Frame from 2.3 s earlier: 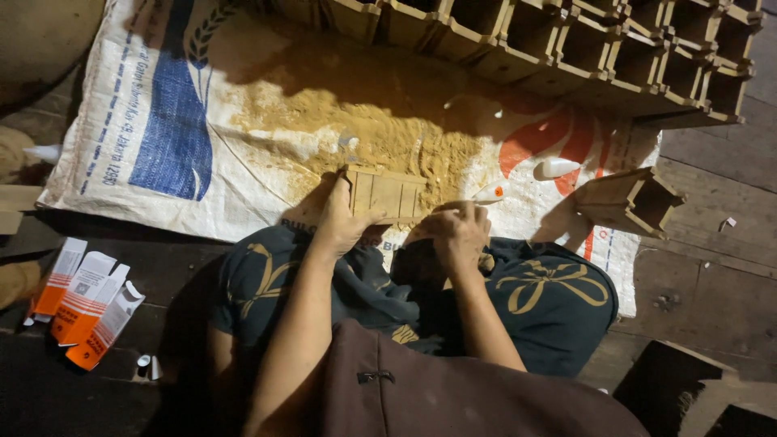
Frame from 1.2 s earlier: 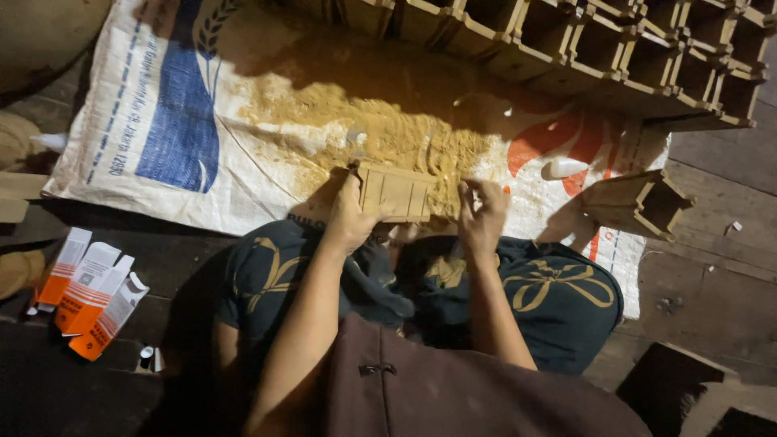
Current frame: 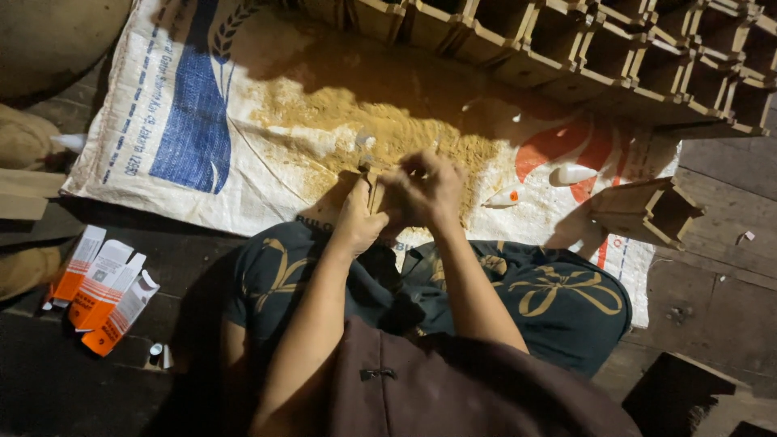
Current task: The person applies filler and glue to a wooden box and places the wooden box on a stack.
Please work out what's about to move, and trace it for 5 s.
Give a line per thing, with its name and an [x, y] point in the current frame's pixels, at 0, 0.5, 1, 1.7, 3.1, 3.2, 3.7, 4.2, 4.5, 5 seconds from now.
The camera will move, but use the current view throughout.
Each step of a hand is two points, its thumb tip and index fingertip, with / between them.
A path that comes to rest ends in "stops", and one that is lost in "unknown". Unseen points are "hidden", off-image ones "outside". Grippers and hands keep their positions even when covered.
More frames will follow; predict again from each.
left hand: [380, 219]/[384, 188] [401, 213]/[383, 179] [403, 221]/[384, 184] [394, 221]/[393, 174] [377, 217]/[384, 183] [377, 219]/[386, 182] [374, 222]/[384, 181] [399, 220]/[381, 180] stops
right hand: [393, 176]/[402, 162] [474, 215]/[478, 208] [454, 204]/[461, 208] [374, 207]/[371, 172] [384, 168]/[391, 165] [393, 160]/[394, 153] [392, 165]/[394, 151] [455, 218]/[461, 215] [456, 193]/[459, 196] [431, 190]/[445, 176]

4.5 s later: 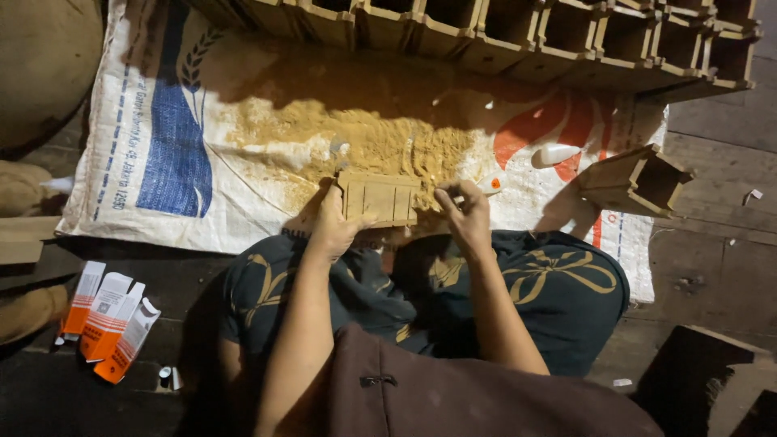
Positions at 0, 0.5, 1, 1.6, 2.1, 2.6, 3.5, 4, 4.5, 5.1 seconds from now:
white glue bottle with orange mark: [488, 186] [488, 186] [488, 186] [488, 186] [488, 186] [479, 191] [458, 201] [426, 211] [380, 202] [361, 203]
left hand: [376, 219]/[356, 180] [376, 220]/[354, 180] [375, 220]/[355, 178] [372, 223]/[361, 186] [365, 224]/[358, 180] [380, 219]/[357, 184] [334, 189]/[336, 179] [314, 193]/[345, 209] [309, 197]/[344, 185] [296, 190]/[340, 180]
right hand: [431, 188]/[435, 190] [403, 189]/[416, 173] [408, 176]/[413, 167] [385, 174]/[386, 159] [389, 159]/[392, 149] [487, 205]/[490, 185] [449, 207]/[448, 190] [423, 212]/[425, 193] [379, 215]/[391, 186] [363, 211]/[369, 197]

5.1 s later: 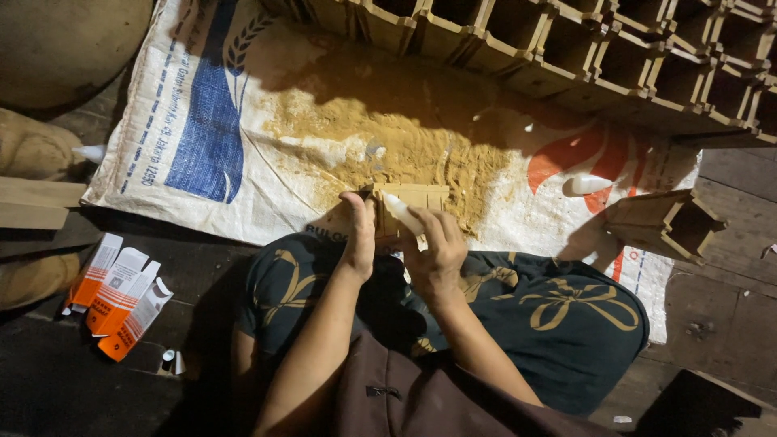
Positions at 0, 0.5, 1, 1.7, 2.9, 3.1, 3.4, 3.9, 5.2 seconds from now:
white glue bottle with orange mark: [402, 214] [395, 210] [393, 212] [394, 211] [412, 212] [415, 213] [422, 213] [432, 213] [455, 213]
right hand: [400, 221]/[410, 209] [395, 219]/[400, 211] [395, 221]/[397, 212] [397, 225]/[397, 215] [418, 221]/[416, 215] [420, 221]/[418, 216] [425, 219]/[426, 216] [434, 218]/[437, 217] [451, 216]/[459, 217]

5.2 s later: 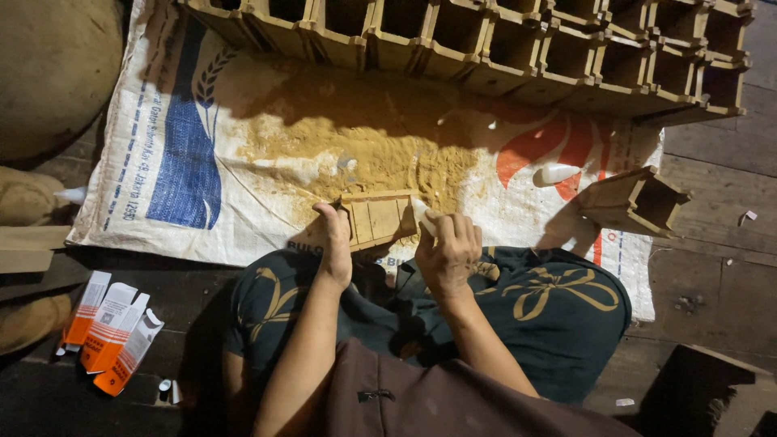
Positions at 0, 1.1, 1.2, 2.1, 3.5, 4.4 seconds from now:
small grooved wooden box: [379, 218] [386, 226] [385, 225] [382, 222] [348, 203] [384, 219]
white glue bottle with orange mark: [424, 215] [507, 212] [499, 214] [446, 211] [516, 210] [516, 210]
left hand: [318, 213]/[342, 196] [326, 203]/[345, 235] [324, 205]/[340, 235] [319, 206]/[337, 233] [267, 208]/[303, 186] [380, 231]/[374, 214]
right hand: [421, 219]/[429, 218] [501, 214]/[515, 209] [494, 214]/[507, 207] [452, 215]/[448, 206] [510, 219]/[552, 215] [420, 203]/[408, 216]

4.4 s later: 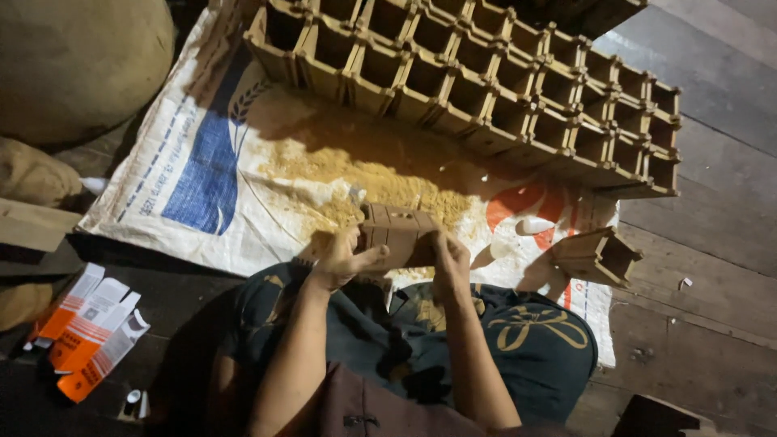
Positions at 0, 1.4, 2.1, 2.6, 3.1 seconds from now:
small grooved wooden box: [398, 237] [342, 217] [377, 236] [379, 234] [383, 237]
left hand: [396, 245]/[388, 232] [319, 204]/[319, 218] [362, 240]/[350, 232] [364, 241]/[356, 229] [367, 244]/[357, 232]
right hand: [432, 226]/[418, 237] [399, 240]/[414, 221] [407, 229]/[413, 222] [411, 230]/[421, 219] [415, 237]/[422, 226]

